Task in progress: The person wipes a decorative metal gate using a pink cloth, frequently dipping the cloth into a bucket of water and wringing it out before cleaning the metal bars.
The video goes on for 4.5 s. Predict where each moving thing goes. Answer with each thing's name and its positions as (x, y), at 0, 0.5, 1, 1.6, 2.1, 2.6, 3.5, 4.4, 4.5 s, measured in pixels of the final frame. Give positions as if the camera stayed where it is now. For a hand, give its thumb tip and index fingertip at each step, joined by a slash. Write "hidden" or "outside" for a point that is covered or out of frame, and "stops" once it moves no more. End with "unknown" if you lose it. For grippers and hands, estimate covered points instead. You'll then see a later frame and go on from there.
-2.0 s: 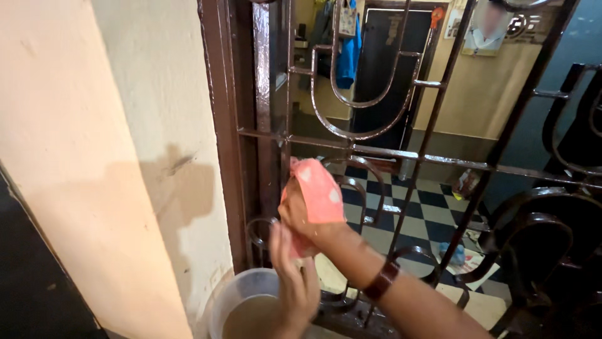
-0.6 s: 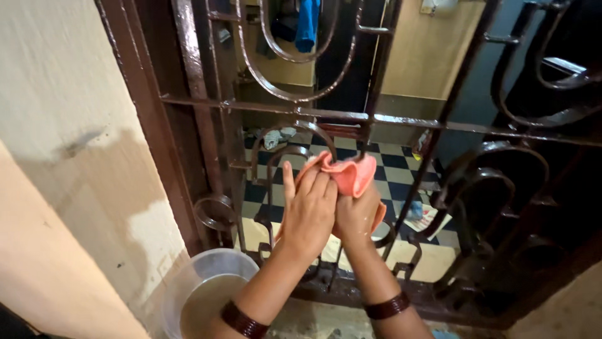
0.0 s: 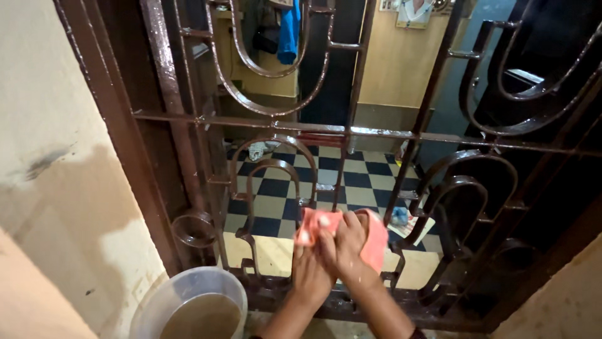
pink cloth with white hearts: (339, 231) (345, 235) (354, 330) (341, 308) (368, 328) (379, 316) (411, 329) (440, 334) (460, 328)
left hand: (336, 252)/(329, 222) (325, 260)/(323, 236) (335, 337)/(327, 307) outside/(334, 315) outside/(354, 325) outside/(355, 319) (378, 332)/(369, 308) outside/(412, 328) outside/(425, 318)
right hand: (320, 229)/(323, 216) (327, 251)/(332, 226) (337, 303)/(345, 284) (327, 310)/(329, 304) (366, 338)/(364, 318) (368, 327)/(374, 305) (406, 336)/(426, 309) (481, 338)/(474, 326) outside/(491, 327)

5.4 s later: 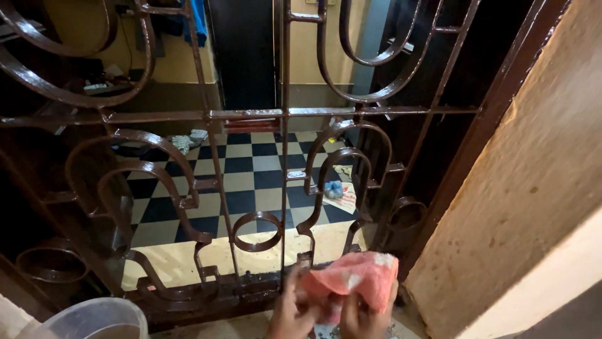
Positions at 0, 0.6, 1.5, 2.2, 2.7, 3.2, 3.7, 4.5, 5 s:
pink cloth with white hearts: (350, 281) (312, 245) (287, 236) (293, 211) (295, 197) (292, 205) (294, 202) (296, 201) (299, 197)
left hand: (321, 305)/(307, 275) (270, 248)/(261, 245) (281, 215)/(272, 212) (280, 192)/(270, 188) (277, 172)/(268, 164) (282, 192)/(273, 180) (282, 185)/(273, 177) (286, 187)/(274, 179) (287, 166)/(277, 158)
right hand: (352, 283)/(359, 267) (333, 248)/(360, 228) (304, 221)/(314, 215) (314, 194)/(317, 188) (326, 176)/(327, 179) (318, 165)/(315, 164) (316, 184)/(315, 175) (323, 160)/(320, 161) (327, 163)/(325, 161)

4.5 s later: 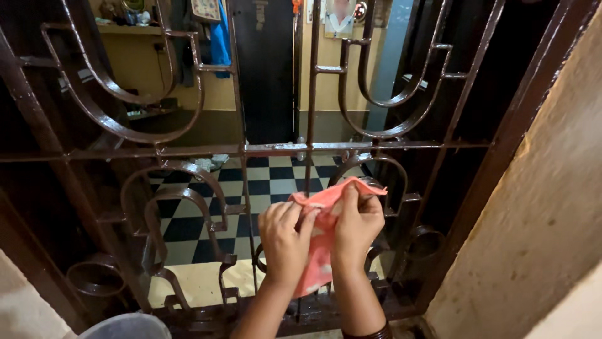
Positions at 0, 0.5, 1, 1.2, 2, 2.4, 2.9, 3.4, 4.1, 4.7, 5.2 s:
pink cloth with white hearts: (324, 226) (327, 223) (327, 223) (329, 216) (371, 192) (367, 224) (374, 228) (376, 233) (365, 239) (367, 234) (369, 227)
left hand: (315, 212)/(304, 205) (317, 193)/(307, 186) (317, 200)/(307, 196) (316, 200)/(306, 186) (375, 197)/(375, 177) (358, 207)/(358, 188) (367, 199)/(368, 187) (369, 199)/(372, 188) (357, 212)/(356, 196) (355, 216)/(353, 201) (353, 205)/(353, 182)
right hand: (350, 188)/(346, 189) (353, 191)/(351, 189) (350, 200)/(348, 200) (349, 207)/(354, 201) (384, 195)/(386, 182) (384, 200)/(384, 194) (383, 189)/(382, 183) (381, 191)/(384, 188) (382, 203)/(385, 198) (378, 198)/(382, 193) (379, 195)/(381, 189)

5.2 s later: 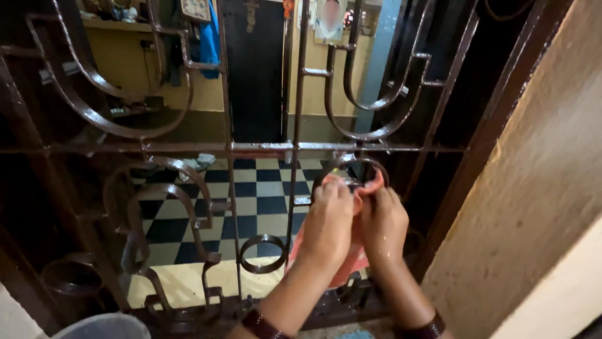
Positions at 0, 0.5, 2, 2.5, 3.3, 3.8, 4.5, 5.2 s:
pink cloth with white hearts: (356, 231) (352, 237) (352, 221) (353, 191) (350, 212) (349, 216) stops
left hand: (341, 209)/(341, 187) (339, 213)/(339, 197) (337, 213)/(324, 192) (340, 171)/(344, 156) (322, 184)/(320, 164) (321, 189)/(320, 168) (338, 185)/(345, 164) (325, 190)/(326, 168)
right hand: (366, 200)/(368, 195) (364, 200)/(368, 200) (372, 201)/(376, 190) (356, 169)/(362, 160) (390, 182)/(394, 173) (384, 186)/(388, 184) (368, 178)/(369, 173) (385, 183)/(388, 180)

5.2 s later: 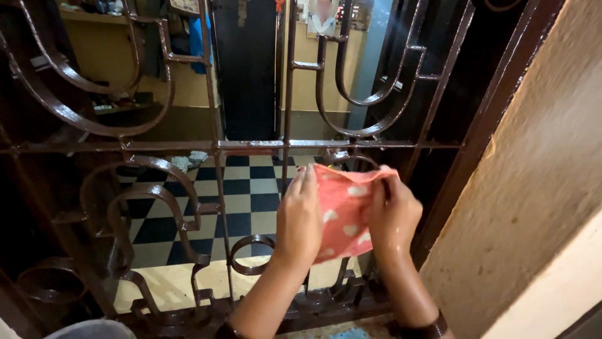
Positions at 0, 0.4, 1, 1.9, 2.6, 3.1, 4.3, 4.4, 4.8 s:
pink cloth with white hearts: (343, 211) (342, 214) (346, 201) (348, 178) (342, 183) (350, 184) (344, 190) stops
left hand: (316, 184)/(317, 161) (316, 182)/(315, 164) (325, 176)/(335, 165) (320, 161)/(315, 156) (329, 162)/(331, 139) (314, 165)/(319, 142) (310, 158)/(313, 140) (319, 166)/(325, 144) (322, 156)/(322, 146)
right hand: (377, 176)/(380, 172) (377, 180)/(380, 175) (370, 170)/(371, 166) (379, 161)/(388, 150) (366, 161)/(367, 148) (392, 159)/(392, 143) (384, 156)/(384, 145) (372, 156)/(371, 145) (374, 165)/(372, 151)

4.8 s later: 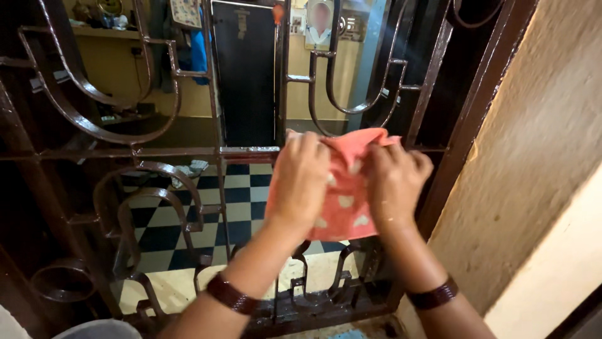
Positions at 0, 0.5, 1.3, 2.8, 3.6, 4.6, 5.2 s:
pink cloth with white hearts: (346, 185) (342, 188) (342, 188) (406, 175) (404, 179) (405, 175) (407, 161)
left hand: (324, 153)/(324, 144) (333, 159)/(336, 154) (329, 163)/(333, 153) (383, 165)/(377, 139) (382, 168)/(383, 139) (382, 170)/(385, 142) (379, 189)/(391, 149)
right hand: (373, 162)/(371, 148) (356, 160)/(354, 150) (362, 160)/(359, 153) (430, 158)/(427, 152) (421, 158)/(422, 130) (425, 157)/(429, 141) (375, 196)/(394, 157)

